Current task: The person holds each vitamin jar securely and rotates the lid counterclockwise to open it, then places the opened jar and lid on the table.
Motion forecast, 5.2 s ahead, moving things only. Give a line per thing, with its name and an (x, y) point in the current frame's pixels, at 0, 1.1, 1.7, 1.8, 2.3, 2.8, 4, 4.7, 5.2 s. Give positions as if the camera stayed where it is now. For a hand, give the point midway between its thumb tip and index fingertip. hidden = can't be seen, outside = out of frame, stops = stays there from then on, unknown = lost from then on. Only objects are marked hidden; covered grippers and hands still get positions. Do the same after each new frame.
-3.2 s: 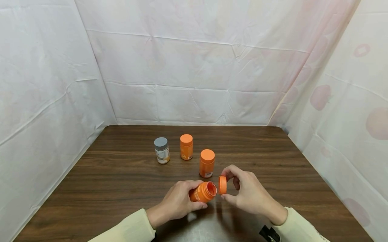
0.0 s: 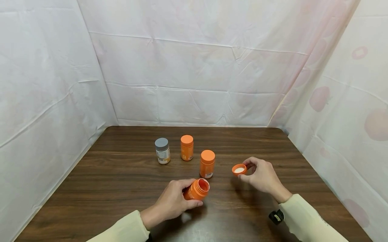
orange vitamin jar: (196, 191) (187, 186) (183, 184) (181, 183) (173, 177) (165, 174) (148, 163) (143, 159) (139, 159)
left hand: (202, 196) (192, 190) (187, 187) (185, 186) (176, 179) (167, 176) (148, 162) (141, 158) (137, 157)
right hand: (241, 173) (244, 171) (246, 171) (246, 169) (240, 169) (233, 179) (229, 192) (228, 199) (227, 200)

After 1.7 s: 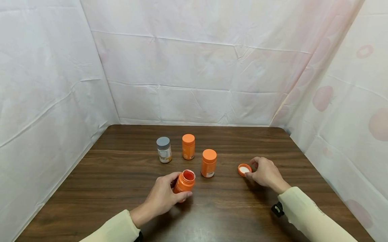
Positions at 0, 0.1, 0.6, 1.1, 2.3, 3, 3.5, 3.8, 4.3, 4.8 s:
orange vitamin jar: (184, 183) (183, 182) (175, 176) (167, 173) (150, 162) (144, 158) (140, 157) stops
left hand: (188, 186) (186, 185) (177, 178) (168, 175) (149, 161) (143, 157) (139, 156) (137, 157) (136, 148) (148, 142)
right hand: (248, 170) (247, 168) (242, 169) (235, 179) (231, 192) (229, 199) stops

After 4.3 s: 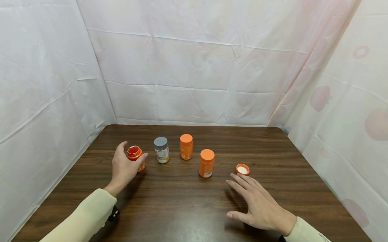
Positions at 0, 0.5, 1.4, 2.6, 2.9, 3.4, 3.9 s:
left hand: (133, 148) (145, 143) (158, 150) stops
right hand: (227, 199) (227, 198) (225, 198) (217, 197) stops

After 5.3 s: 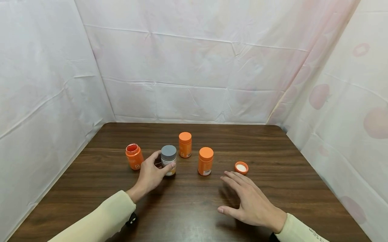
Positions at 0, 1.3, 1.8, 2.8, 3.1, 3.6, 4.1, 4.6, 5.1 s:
vitamin jar with white label: (169, 166) (177, 176) (180, 179) (187, 187) (190, 189) (193, 191) (195, 193) (197, 195) (198, 196)
gray jar lid: (169, 152) (181, 166) (186, 171) (197, 181) (200, 183) (204, 186) (206, 187) (209, 189) (210, 191)
left hand: (169, 159) (180, 173) (184, 178) (193, 187) (196, 191) (200, 193) (202, 195) (205, 198) (206, 200)

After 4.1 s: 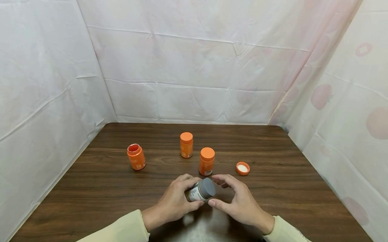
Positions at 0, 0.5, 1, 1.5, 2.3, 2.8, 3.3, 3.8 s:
left hand: (203, 195) (206, 198) (207, 200) stops

